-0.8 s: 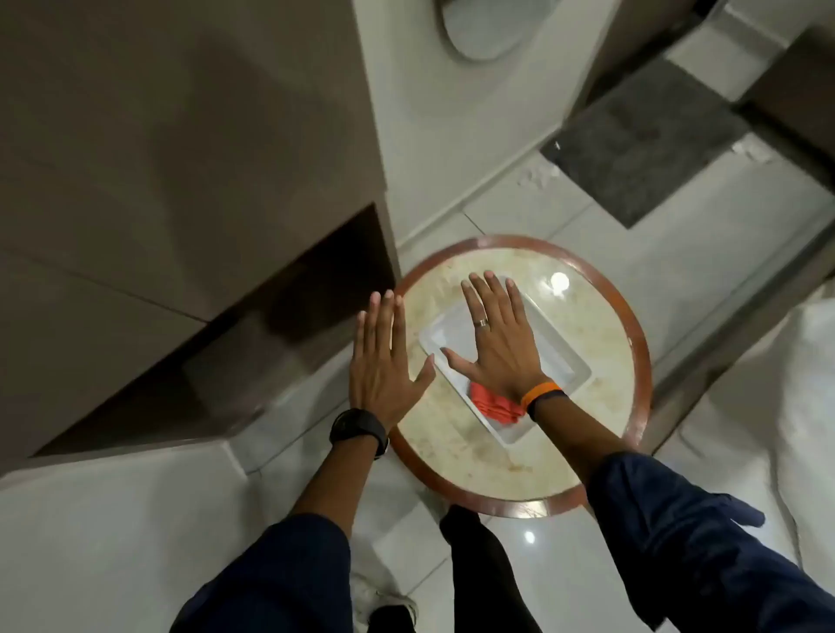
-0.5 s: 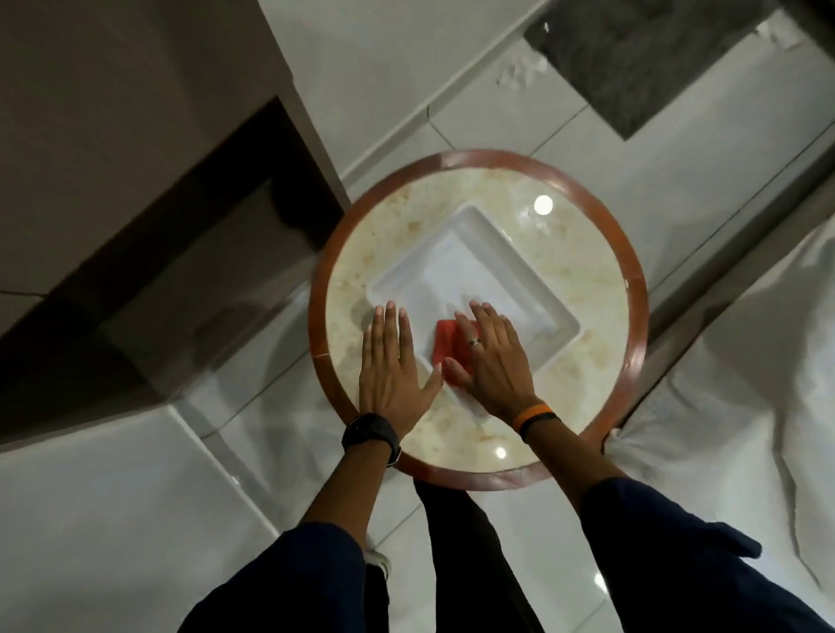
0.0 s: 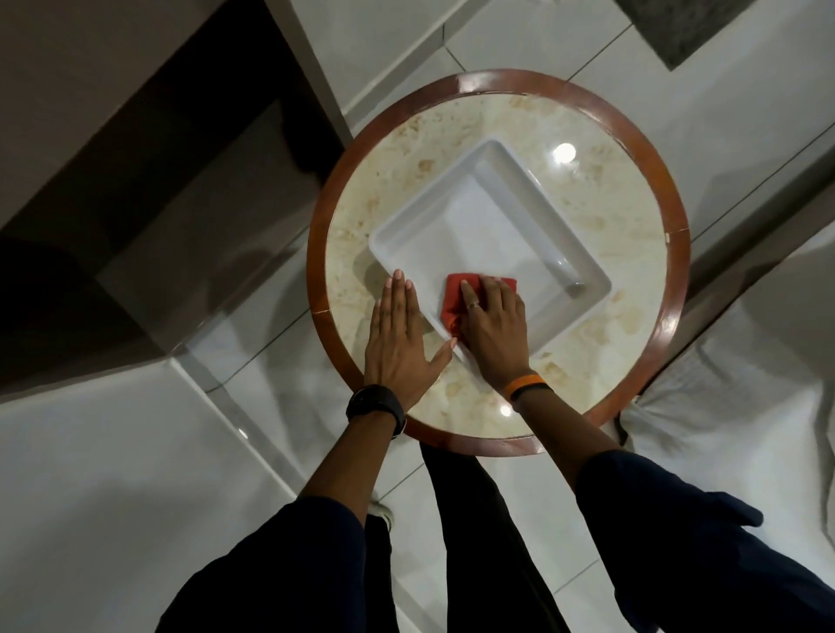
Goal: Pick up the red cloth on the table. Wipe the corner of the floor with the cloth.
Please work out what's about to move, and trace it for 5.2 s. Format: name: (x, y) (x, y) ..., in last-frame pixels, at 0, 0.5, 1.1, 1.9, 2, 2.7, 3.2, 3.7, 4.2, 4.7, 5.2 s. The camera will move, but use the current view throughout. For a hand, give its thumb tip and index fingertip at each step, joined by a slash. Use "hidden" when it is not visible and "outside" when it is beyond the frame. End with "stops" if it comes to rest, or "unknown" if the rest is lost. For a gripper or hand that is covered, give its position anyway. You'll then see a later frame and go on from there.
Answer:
red cloth: (475, 303) (446, 298) (243, 435) (253, 436) (253, 436) (242, 428) (228, 415) (242, 432) (265, 458) (282, 476) (293, 492)
left hand: (454, 335)/(401, 284) (368, 358)/(313, 303) (236, 472)/(190, 437) (242, 457)/(225, 424) (241, 458)/(224, 425) (233, 458)/(212, 420) (230, 458)/(209, 420) (234, 470)/(215, 430) (240, 483)/(220, 441) (248, 493)/(229, 449) (249, 502)/(228, 455)
right hand: (462, 324)/(474, 288) (460, 287)/(459, 268) (232, 433)/(242, 415) (235, 453)/(249, 430) (237, 453)/(252, 428) (223, 431)/(238, 417) (222, 422)/(231, 414) (227, 434)/(237, 429) (253, 457)/(261, 460) (267, 474)/(281, 468) (285, 483)/(292, 488)

